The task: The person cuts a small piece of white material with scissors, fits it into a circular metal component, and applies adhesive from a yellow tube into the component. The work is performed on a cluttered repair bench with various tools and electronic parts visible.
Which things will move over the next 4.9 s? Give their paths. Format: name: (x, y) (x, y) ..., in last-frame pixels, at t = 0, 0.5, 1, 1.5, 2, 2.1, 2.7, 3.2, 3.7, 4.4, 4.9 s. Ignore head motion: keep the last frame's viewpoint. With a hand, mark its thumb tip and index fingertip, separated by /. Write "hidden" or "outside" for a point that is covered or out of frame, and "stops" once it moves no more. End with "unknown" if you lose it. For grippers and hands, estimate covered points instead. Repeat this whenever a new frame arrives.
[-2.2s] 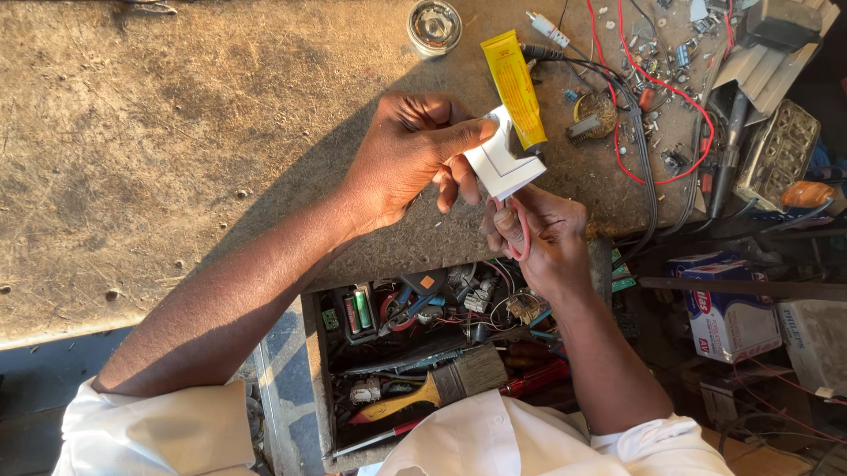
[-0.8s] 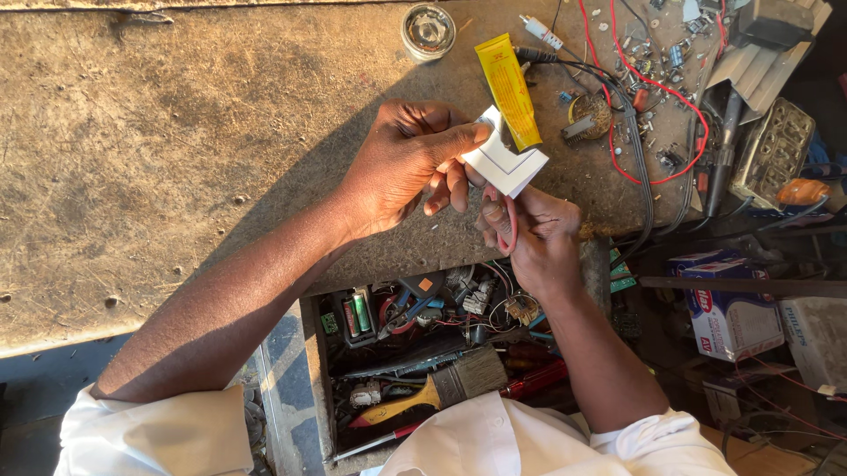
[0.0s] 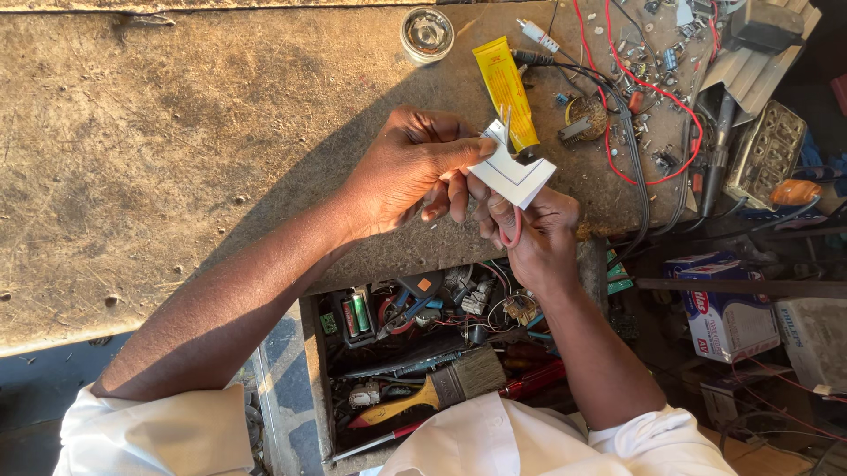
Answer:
white paper piece with cut-out hole: (510, 168) (507, 135) (484, 135) (472, 148) (489, 147) (498, 143) (500, 149) (497, 141) (495, 148) (486, 157) (488, 156)
red-handled scissors: (510, 193) (561, 174) (575, 185) (573, 178) stops
left hand: (486, 146)/(489, 166) (485, 113)/(492, 125) (472, 105)/(486, 116) (509, 147)/(483, 143) (518, 185)/(482, 143) (508, 178)/(484, 139) (480, 133)/(488, 126) (470, 119)/(479, 113) (463, 133)/(461, 130) (453, 145)/(452, 140) (463, 149)/(455, 140)
right hand: (496, 198)/(484, 194) (537, 198)/(569, 169) (576, 196)/(590, 181) (457, 216)/(492, 164) (504, 195)/(495, 174) (521, 186)/(507, 178) (536, 176)/(553, 147) (536, 162)/(546, 125) (535, 156)/(532, 133) (526, 165)/(525, 145) (527, 162)/(526, 145)

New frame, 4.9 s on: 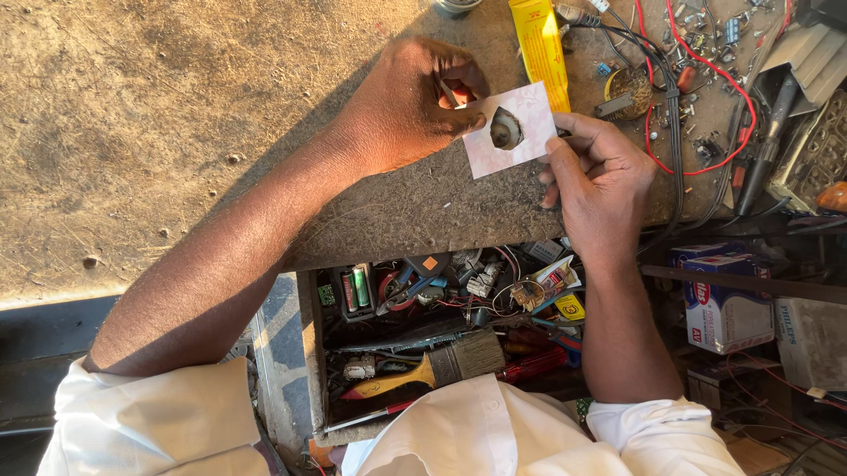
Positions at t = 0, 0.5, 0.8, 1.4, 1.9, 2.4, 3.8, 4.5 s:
white paper piece with cut-out hole: (510, 130) (536, 93) (525, 41) (512, 29) (511, 40) (508, 33) (512, 58) (512, 60)
red-handled scissors: (607, 167) (607, 167) (607, 167) (600, 174) (611, 197) (547, 203) (530, 185) (532, 186)
left hand: (483, 119)/(475, 108) (500, 71)/(511, 19) (481, 36)/(491, 17) (486, 58)/(485, 42) (502, 91)/(512, 60) (512, 83)/(470, 62) (520, 100)/(469, 83) (519, 103)/(469, 85)
right hand: (552, 139)/(552, 120) (587, 117)/(599, 88) (624, 139)/(634, 118) (613, 198)/(627, 166) (595, 223)/(599, 179) (547, 212)/(524, 185) (520, 193)/(513, 162) (524, 186)/(513, 162)

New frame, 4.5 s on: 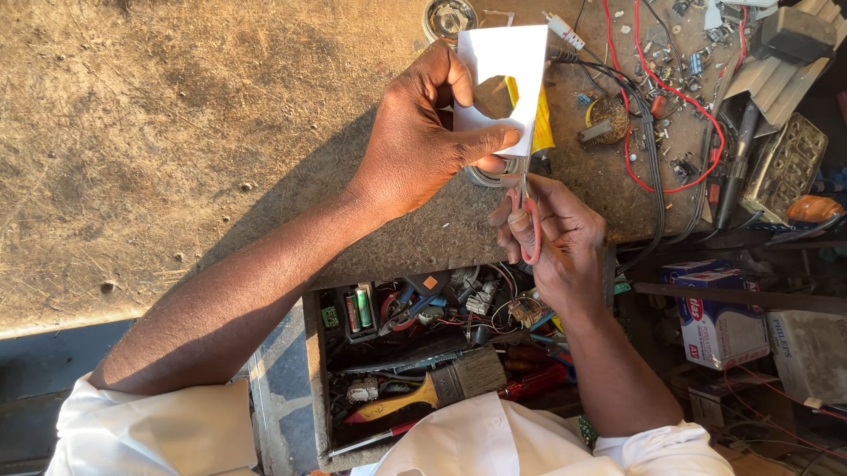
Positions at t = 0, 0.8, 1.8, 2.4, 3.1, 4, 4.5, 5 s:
white paper piece with cut-out hole: (500, 91) (494, 89) (500, 106) (503, 81) (520, 111) (518, 126) (538, 143) (522, 84)
red-handled scissors: (524, 204) (523, 193) (524, 189) (536, 221) (546, 208) (540, 207) (555, 238) (594, 198)
left hand: (508, 129)/(461, 115) (506, 126)/(459, 113) (504, 142)/(469, 120) (503, 120)/(499, 104) (501, 171)/(511, 139) (497, 187)/(493, 130) (492, 187)/(501, 149) (497, 150)/(508, 111)
right hand: (517, 206)/(505, 184) (510, 210)/(505, 179) (513, 201)/(503, 180) (536, 244)/(518, 205) (542, 230)/(528, 193) (538, 219)/(529, 200) (553, 264)/(557, 207) (595, 214)/(608, 185)

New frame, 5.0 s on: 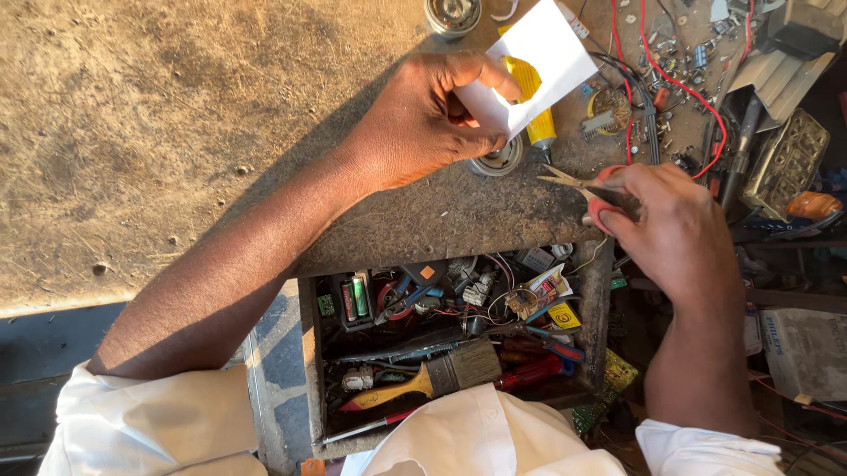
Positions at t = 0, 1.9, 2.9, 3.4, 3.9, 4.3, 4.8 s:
white paper piece with cut-out hole: (524, 73) hidden (400, 71) (400, 71) (400, 71) (400, 71) (419, 62)
red-handled scissors: (593, 190) (577, 184) stops
small narrow white paper strip: hidden (521, 152) (519, 153) (520, 152) (526, 144) (572, 147) (585, 136)
left hand: (497, 141)/(509, 101) (458, 64)/(424, 39) (487, 203)/(507, 76) (485, 197)/(506, 84) (485, 195)/(509, 89) (502, 198)/(520, 84) (424, 80)/(385, 50)
right hand: (594, 208)/(607, 178) (534, 137)/(537, 124) (529, 142)/(528, 124) (530, 144)/(529, 123) (550, 138)/(552, 128) (599, 133)/(604, 127) (622, 168)/(629, 142)

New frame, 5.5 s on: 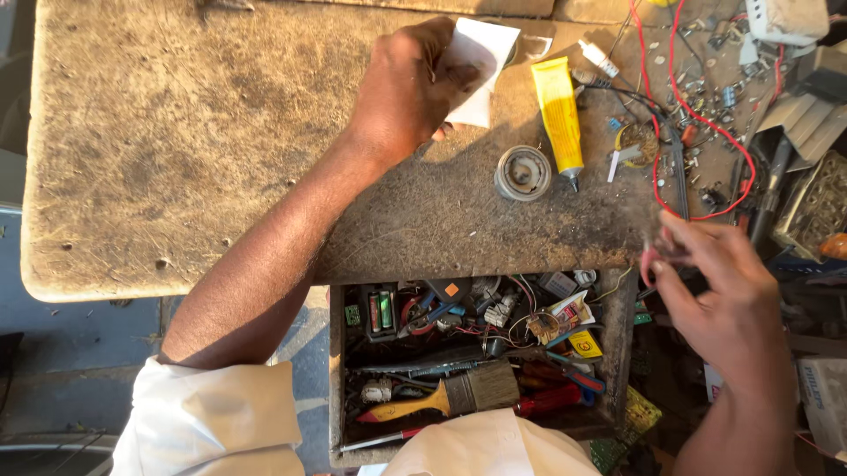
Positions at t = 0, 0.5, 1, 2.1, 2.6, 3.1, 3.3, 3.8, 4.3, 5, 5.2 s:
white paper piece with cut-out hole: (476, 71) (513, 73) (542, 104) (540, 115) (538, 119) (537, 124) (535, 125) (538, 134) (529, 110) (528, 136) (528, 143)
red-handled scissors: (650, 249) (575, 257) (554, 229) (556, 218) (555, 218) (555, 216) (553, 214) (555, 214) (574, 237) (588, 261) (574, 257)
left hand: (468, 70)/(466, 47) (506, 90)/(526, 43) (520, 154)/(540, 80) (529, 164)/(550, 84) (527, 164)/(546, 91) (524, 168)/(542, 98) (526, 165)/(546, 93) (526, 173)/(551, 102) (516, 150)/(537, 85) (520, 166)/(538, 148) (527, 181)/(540, 159)
right hand: (659, 261)/(666, 214) (570, 286)/(559, 243) (547, 256)/(543, 217) (542, 237)/(542, 215) (541, 239)/(540, 216) (540, 237)/(542, 217) (539, 235)/(540, 215) (543, 230)/(541, 219) (559, 249)/(578, 226) (602, 285)/(575, 256) (574, 282)/(567, 251)

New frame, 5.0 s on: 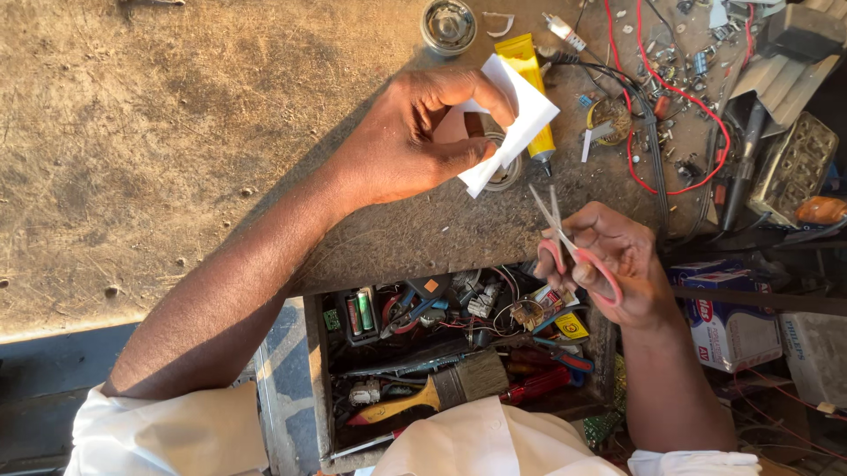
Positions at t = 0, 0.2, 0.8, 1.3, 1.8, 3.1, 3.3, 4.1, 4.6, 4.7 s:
white paper piece with cut-out hole: (498, 120) (499, 127) (509, 137) (510, 148) (510, 149) (426, 48) (420, 60) (438, 74) (448, 82) (447, 83)
red-handled scissors: (566, 247) (554, 244) (545, 231) (541, 232) (541, 233) (597, 221) stops
left hand: (493, 152)/(509, 132) (501, 167)/(512, 143) (491, 199)/(524, 151) (483, 205)/(530, 161) (479, 211)/(528, 164) (412, 92)/(403, 82) (413, 104)/(399, 88) unknown
right hand: (584, 267)/(557, 238) (556, 265)/(549, 234) (555, 250)/(546, 228) (551, 252)/(547, 231) (546, 256)/(546, 235) (587, 233)/(597, 222) stops

